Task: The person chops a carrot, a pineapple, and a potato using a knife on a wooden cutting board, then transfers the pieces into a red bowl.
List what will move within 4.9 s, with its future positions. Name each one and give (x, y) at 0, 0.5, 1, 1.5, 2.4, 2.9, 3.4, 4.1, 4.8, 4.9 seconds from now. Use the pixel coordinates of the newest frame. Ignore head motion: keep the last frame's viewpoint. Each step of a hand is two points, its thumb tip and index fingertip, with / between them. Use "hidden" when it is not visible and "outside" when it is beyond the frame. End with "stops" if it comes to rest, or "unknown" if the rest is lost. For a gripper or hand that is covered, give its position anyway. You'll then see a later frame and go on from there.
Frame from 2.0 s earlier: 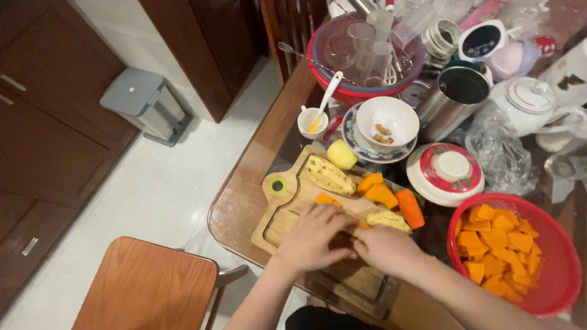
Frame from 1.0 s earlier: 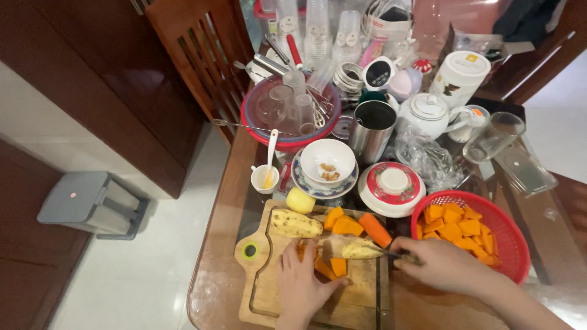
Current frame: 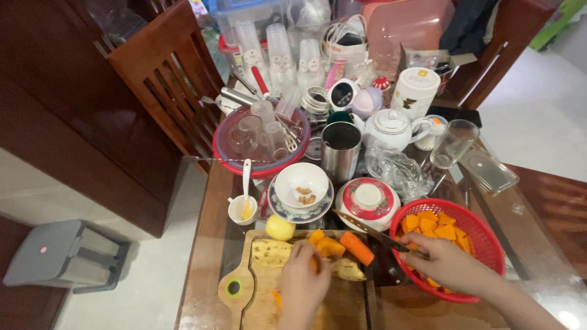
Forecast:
kitchen knife: (378, 236) (456, 211) (421, 222) (381, 228) (380, 239) (399, 228) (478, 225) (435, 218) (385, 223) (374, 224)
peeled carrot piece: (357, 248) (357, 248) (357, 248) (357, 248) (357, 248) (357, 248) (357, 248) (356, 256) (308, 238) (280, 254)
handful of pumpkin slices: (315, 263) (430, 215) hidden hidden hidden hidden hidden hidden hidden hidden
pair of small pumpkin pieces: (277, 298) (277, 298) (277, 298) (310, 294) (316, 300) (331, 281) (443, 222) hidden hidden hidden
left hand: (325, 261)/(316, 258) (444, 215)/(430, 200) (300, 278)/(284, 271) (323, 304)/(304, 272) (321, 291)/(311, 285) (340, 267)/(328, 275) (452, 223)/(433, 205) (349, 265)/(354, 247) (308, 257)/(299, 242) (291, 263)/(278, 253)
right hand: (401, 258)/(396, 242) (461, 237)/(462, 230) (431, 244)/(434, 232) (395, 252)/(395, 247) (398, 264)/(393, 255) (417, 254)/(415, 243) (479, 247)/(478, 239) (446, 242)/(445, 237) (402, 250)/(403, 238) (390, 255)/(388, 242)

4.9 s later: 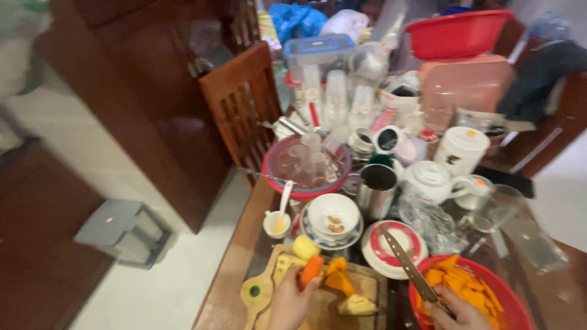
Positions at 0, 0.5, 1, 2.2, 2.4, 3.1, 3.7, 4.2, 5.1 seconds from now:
kitchen knife: (411, 270) (329, 302) (321, 310) (302, 305) (298, 303) (294, 303) (296, 303) (293, 297) (305, 305)
peeled carrot piece: (311, 270) (299, 303) (298, 302) (298, 307) (297, 306) (295, 308) (296, 307) (294, 301) (297, 301)
left hand: (319, 282)/(309, 270) (309, 313)/(289, 298) (298, 311)/(287, 302) (300, 316)/(287, 309) (298, 316)/(287, 308) (297, 316)/(286, 309) (296, 317)/(288, 310) (295, 316)/(285, 304) (297, 314)/(286, 300)
right hand: (423, 307)/(423, 293) (356, 325)/(354, 312) outside/(343, 321) (328, 325)/(323, 310) outside/(323, 316) (314, 325)/(319, 315) (316, 326)/(318, 313) (314, 320)/(316, 308) (326, 329)/(329, 323)

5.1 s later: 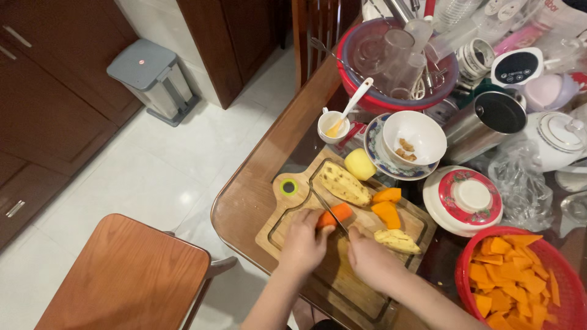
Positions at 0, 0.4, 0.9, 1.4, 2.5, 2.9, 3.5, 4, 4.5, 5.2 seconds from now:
kitchen knife: (336, 218) (329, 209) (376, 224) (450, 201) (390, 248) (366, 249) (336, 236) (349, 230) (337, 233) (329, 230)
peeled carrot piece: (335, 215) (342, 211) (355, 218) (371, 214) stops
cut carrot half: hidden (339, 231) (359, 233) (397, 261) (397, 261) (397, 261) (397, 261) (385, 244) (386, 235) (386, 235)
small peeled sweet potato: (398, 241) (398, 241) (398, 241) (416, 246) (320, 225) (324, 221) stops
left hand: (330, 226)/(321, 209) (339, 242)/(332, 221) (358, 237)/(341, 211) (394, 248)/(403, 233) (325, 237)/(313, 218) (325, 232)/(316, 215) (316, 225)/(310, 217) (317, 226)/(310, 216) (317, 226)/(311, 217) (310, 225)/(303, 221)
right hand: (351, 248)/(355, 243) (350, 241)/(351, 227) (395, 259)/(393, 247) (438, 237)/(440, 231) (408, 277)/(410, 269) (391, 279)/(389, 265) (357, 268)/(362, 258) (362, 257)/(365, 244) (355, 263)/(363, 258) (356, 262)/(355, 250)

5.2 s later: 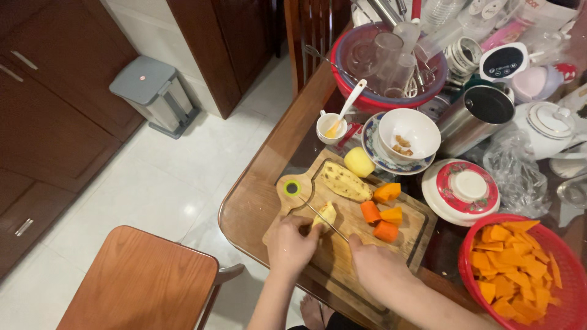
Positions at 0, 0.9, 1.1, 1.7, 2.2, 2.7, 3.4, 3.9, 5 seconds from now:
left hand: (314, 224)/(307, 221) (337, 167)/(322, 144) (337, 168)/(320, 144) (340, 167)/(324, 142) (338, 166)/(321, 143) (339, 171)/(324, 143) (338, 169)/(322, 144) (338, 168)/(322, 144) (322, 232)/(313, 213)

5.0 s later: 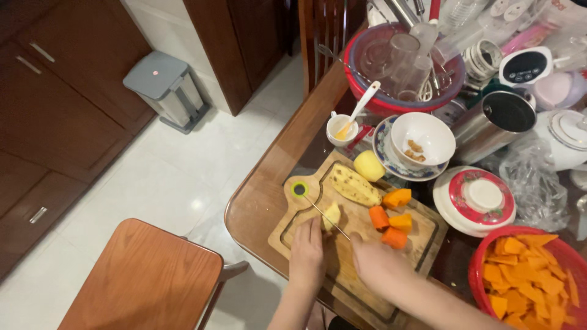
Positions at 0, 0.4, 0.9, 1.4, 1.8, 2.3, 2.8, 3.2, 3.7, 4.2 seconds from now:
kitchen knife: (332, 222) (331, 219) (325, 210) (320, 204) (319, 208) (322, 209) (322, 209) (316, 207) stops
small peeled sweet potato: (330, 216) (329, 214) (326, 209) (325, 204) (327, 210) (328, 212) (328, 212) (324, 210) (322, 210) (326, 206)
left hand: (327, 233)/(318, 213) (327, 235)/(320, 221) (322, 229)/(314, 210) (319, 226)/(309, 210) (322, 228)/(316, 219) (317, 236)/(313, 213) (315, 239)/(315, 224) (311, 234)/(311, 221) (313, 227)/(310, 214) (317, 220)/(311, 217)
right hand: (358, 254)/(359, 243) (358, 250)/(361, 246) (356, 233)/(352, 225) (342, 231)/(342, 216) (343, 232)/(343, 215) (346, 233)/(346, 219) (343, 233)/(344, 222) (337, 232)/(339, 214) (334, 227)/(337, 223) (334, 226)/(333, 222)

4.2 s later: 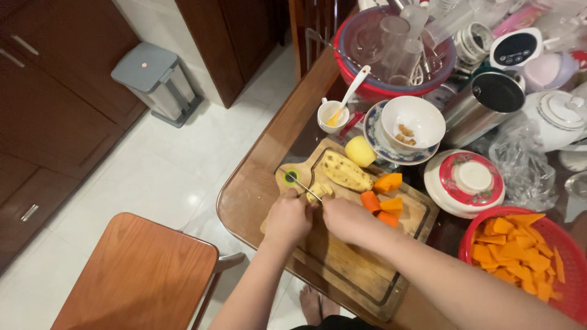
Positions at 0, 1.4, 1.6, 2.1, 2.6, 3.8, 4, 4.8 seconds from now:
kitchen knife: (307, 190) (389, 163) (393, 163) (421, 171) (424, 175) (346, 206) (338, 217) (337, 222)
small peeled sweet potato: (319, 192) (328, 186) (328, 186) (339, 186) (374, 199) stops
cut sweet potato half: hidden (327, 206) (347, 208) (386, 220) stops
large speckled peeled sweet potato: (347, 171) (347, 171) (347, 171) (347, 171) (355, 171) (323, 216) stops
left hand: (311, 206)/(305, 204) (322, 226)/(322, 200) (339, 224)/(333, 206) (339, 198)/(327, 175) (341, 185)/(350, 159) (333, 234)/(308, 205) (327, 229)/(307, 206) (320, 213)/(302, 206)
right hand: (328, 211)/(327, 208) (389, 188)/(385, 198) (393, 191)/(390, 199) (418, 199)/(417, 207) (421, 206)/(417, 210) (365, 231)/(367, 215) (374, 252)/(368, 231) (372, 254)/(362, 234)

